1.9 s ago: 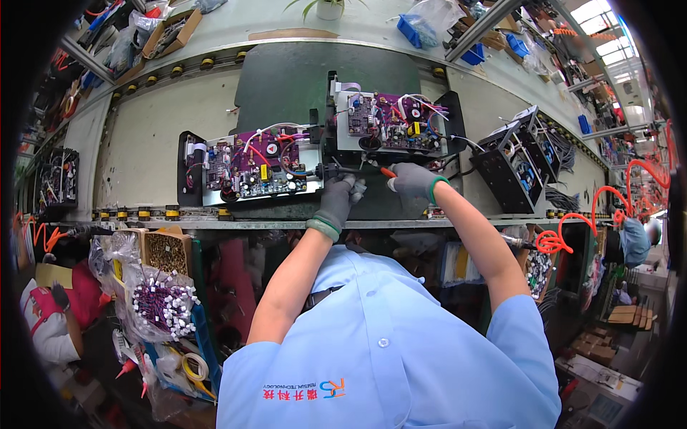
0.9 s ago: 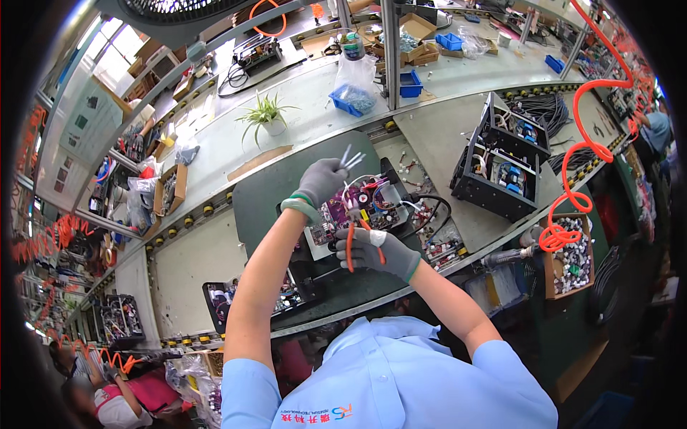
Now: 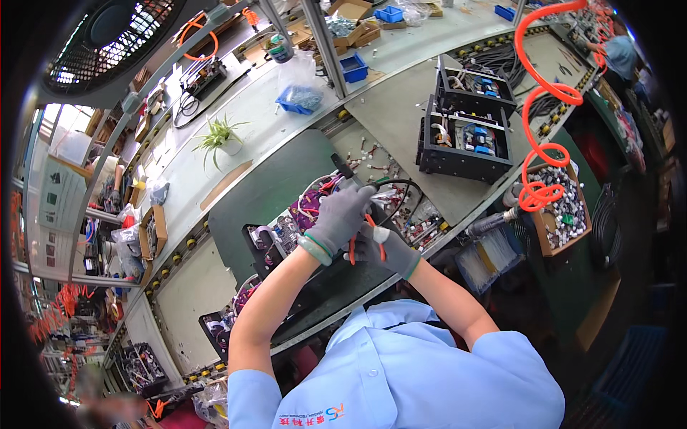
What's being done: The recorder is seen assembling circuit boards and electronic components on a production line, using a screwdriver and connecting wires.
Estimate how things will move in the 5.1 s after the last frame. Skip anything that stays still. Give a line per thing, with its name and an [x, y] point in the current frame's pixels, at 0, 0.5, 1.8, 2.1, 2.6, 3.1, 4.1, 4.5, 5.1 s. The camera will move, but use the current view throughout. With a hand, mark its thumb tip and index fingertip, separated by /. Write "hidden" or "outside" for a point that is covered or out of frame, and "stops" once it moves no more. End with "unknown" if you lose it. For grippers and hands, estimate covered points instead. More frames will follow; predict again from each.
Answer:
orange-handled cutting pliers: [365, 234] [365, 290] [345, 261] [358, 250] [367, 260] [441, 257] [469, 194] stops
bunch of white zip tie offcuts: [378, 195] [247, 224] [357, 390] [345, 376] hidden hidden hidden hidden hidden
open unit with purple circuit board: [303, 220] [315, 218] [314, 216] [314, 216] [314, 216] [314, 216] [313, 222] [297, 236] [192, 312]
black power cable: [406, 191] [406, 191] [406, 191] [406, 191] [406, 191] [406, 191] [397, 203] [378, 214] [298, 262]
dark green work pallet: [290, 231] [290, 231] [290, 231] [290, 231] [290, 231] [290, 231] [298, 225] [280, 237] [213, 293]
left hand: [361, 210]/[370, 188] [257, 230]/[273, 233] [359, 392]/[359, 385] [346, 376]/[346, 368] [319, 326]/[314, 325] [318, 347]/[319, 341] [273, 266]/[266, 250] [253, 282]/[248, 269] [227, 305]/[212, 291]
right hand: [365, 225]/[351, 225] [376, 300]/[368, 284] [349, 264]/[335, 253] [356, 250]/[353, 242] [379, 261]/[376, 251] [448, 268]/[452, 253] [388, 240]/[400, 226] [372, 252]/[386, 239] [316, 261]/[306, 248]

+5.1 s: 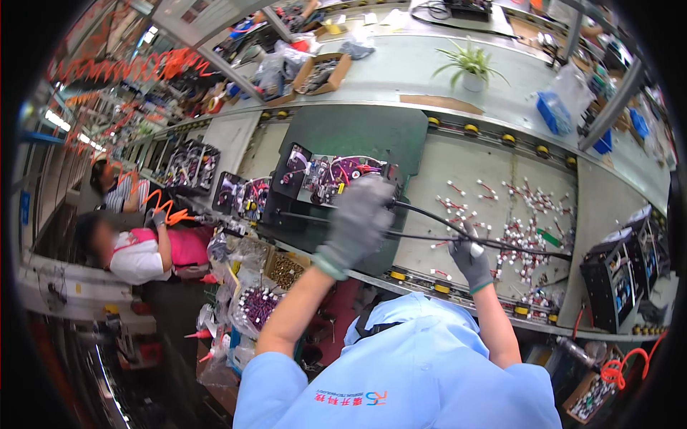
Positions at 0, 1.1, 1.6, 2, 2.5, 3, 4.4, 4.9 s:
open unit with purple circuit board: [335, 180] [300, 181] [315, 173] [320, 175] [319, 174] [300, 176] hidden [301, 173]
black power cable: [467, 236] [280, 129] [318, 126] [324, 144] stops
dark green work pallet: [343, 172] [306, 162] stops
grey work pallet: [612, 236] [612, 236] [612, 236] hidden hidden hidden [617, 238] [588, 240]
left hand: [386, 211]/[389, 188] [264, 202]/[273, 204] [297, 194]/[282, 188] [303, 173]/[303, 159] [303, 183]/[301, 167] [331, 235]/[321, 215] [548, 274]/[543, 278] [504, 264]/[500, 267]
right hand: [468, 245]/[466, 225] [341, 84]/[333, 91] [324, 157]/[319, 151] [323, 156]/[318, 151] [322, 158]/[318, 153] [311, 192]/[305, 187] [547, 330]/[552, 324] [514, 311]/[522, 305]

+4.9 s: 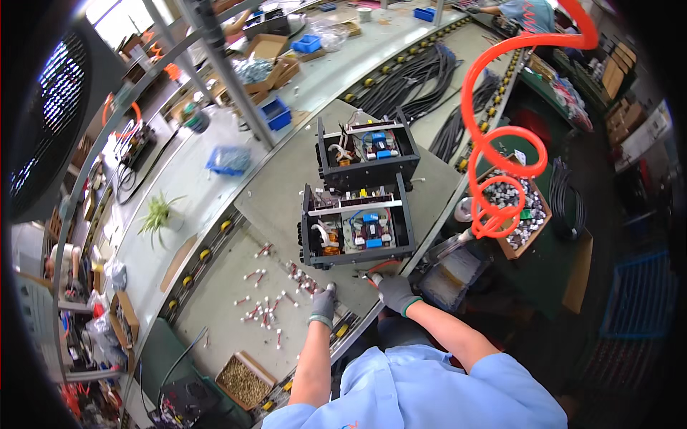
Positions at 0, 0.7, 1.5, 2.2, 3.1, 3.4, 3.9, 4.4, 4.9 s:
orange-handled cutting pliers: [376, 271] [367, 290] [348, 291] stops
black open chassis with blue components: [356, 225] [265, 335] [243, 358] [264, 355] stops
black open chassis with blue components: [367, 150] [367, 150] [290, 236] [304, 242] [298, 255] stops
grey work pallet: [338, 198] [271, 298] [273, 292] [265, 285] stops
left hand: [331, 284]/[333, 286] [293, 362]/[271, 346] [277, 344]/[271, 355] [292, 359]/[283, 362] [260, 363]/[257, 358] [257, 357]/[251, 344] [261, 365]/[261, 357] [263, 367]/[259, 365] [269, 356]/[263, 341]
right hand: [378, 292]/[378, 280] [378, 302]/[371, 296] [283, 276]/[271, 262] [315, 289]/[307, 278] [294, 345]/[282, 345] [293, 345]/[280, 345] [296, 345]/[281, 345] [295, 344]/[282, 343] [290, 343]/[281, 341]

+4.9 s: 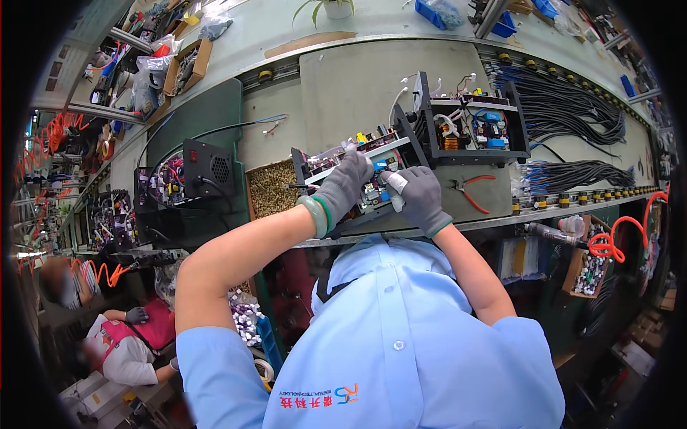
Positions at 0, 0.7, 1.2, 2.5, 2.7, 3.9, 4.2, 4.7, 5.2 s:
left hand: [348, 183]/[356, 164] [331, 178]/[347, 157] [346, 171]/[352, 143] [336, 197]/[333, 190] [339, 194]/[336, 189] [348, 180]/[342, 180] [348, 181]/[341, 185] [347, 179]/[340, 181] [346, 178]/[340, 178]
right hand: [391, 186]/[386, 177] [391, 191]/[381, 180] [392, 189]/[384, 179] [366, 189]/[361, 169] [364, 181]/[353, 163] [371, 174]/[365, 166] [371, 177]/[361, 167] stops

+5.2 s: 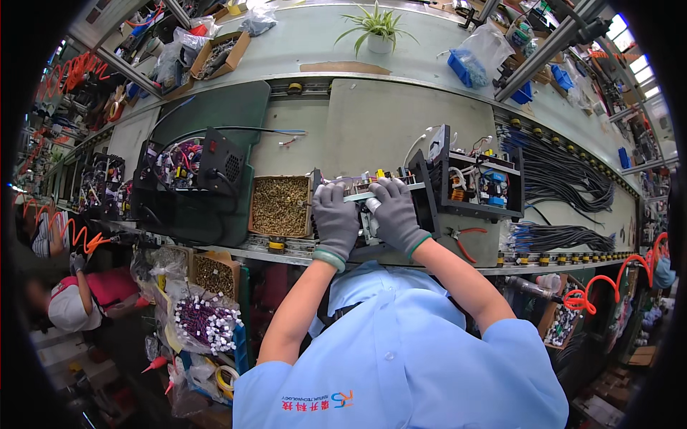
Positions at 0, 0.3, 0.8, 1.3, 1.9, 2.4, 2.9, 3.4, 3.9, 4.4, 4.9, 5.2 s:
black open chassis with blue components: [372, 206] [375, 209] [374, 210] [372, 211] [361, 210] [355, 209] [361, 207] [361, 210] [346, 211] stops
left hand: [356, 207]/[350, 206] [328, 218]/[324, 208] [294, 225]/[293, 217] [309, 222]/[306, 210] [328, 231]/[319, 215] [343, 224]/[335, 214] [374, 224]/[375, 216] [368, 212]/[367, 195] [469, 189]/[476, 185] [461, 188]/[468, 186] [446, 171]/[449, 163] [454, 177]/[456, 167]
right hand: [376, 212]/[372, 203] [370, 227]/[363, 215] [360, 229]/[352, 218] [374, 236]/[366, 220] [420, 248]/[418, 231] [420, 248]/[417, 230] [421, 246]/[417, 229] [443, 238]/[446, 218] [487, 214]/[489, 202] [489, 207]/[489, 198] [468, 181]/[473, 170] [464, 182]/[471, 173]

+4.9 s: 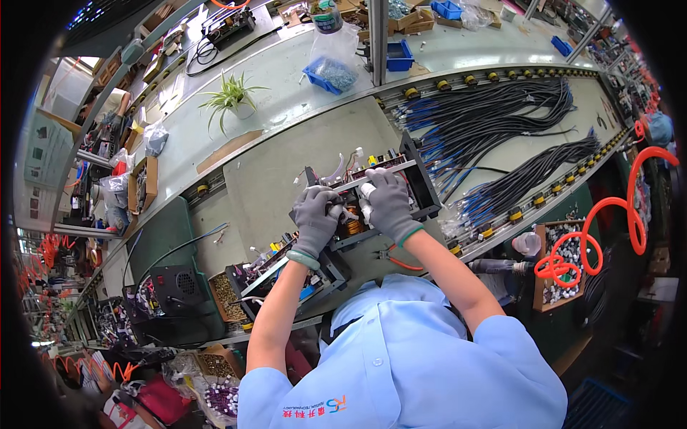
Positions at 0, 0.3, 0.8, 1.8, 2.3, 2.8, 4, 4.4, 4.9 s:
white zip tie: hidden hidden hidden hidden hidden hidden [499, 291] [402, 264] [356, 250]
white zip tie: hidden hidden hidden hidden hidden hidden [503, 289] [424, 255] [396, 239]
left hand: [337, 206]/[334, 198] [344, 209]/[340, 200] [360, 195]/[357, 191] [345, 197]/[342, 180] [338, 160]/[326, 148] [293, 138]/[292, 143] [294, 209]/[297, 199] [403, 260]/[407, 250] [345, 240]/[353, 238]
right hand: [365, 202]/[364, 188] [367, 201]/[370, 188] [369, 188]/[372, 181] [375, 221]/[376, 203] [469, 297]/[468, 289] [488, 284]/[492, 280] [489, 288]/[485, 287] [400, 268]/[396, 274] [373, 259]/[375, 267]

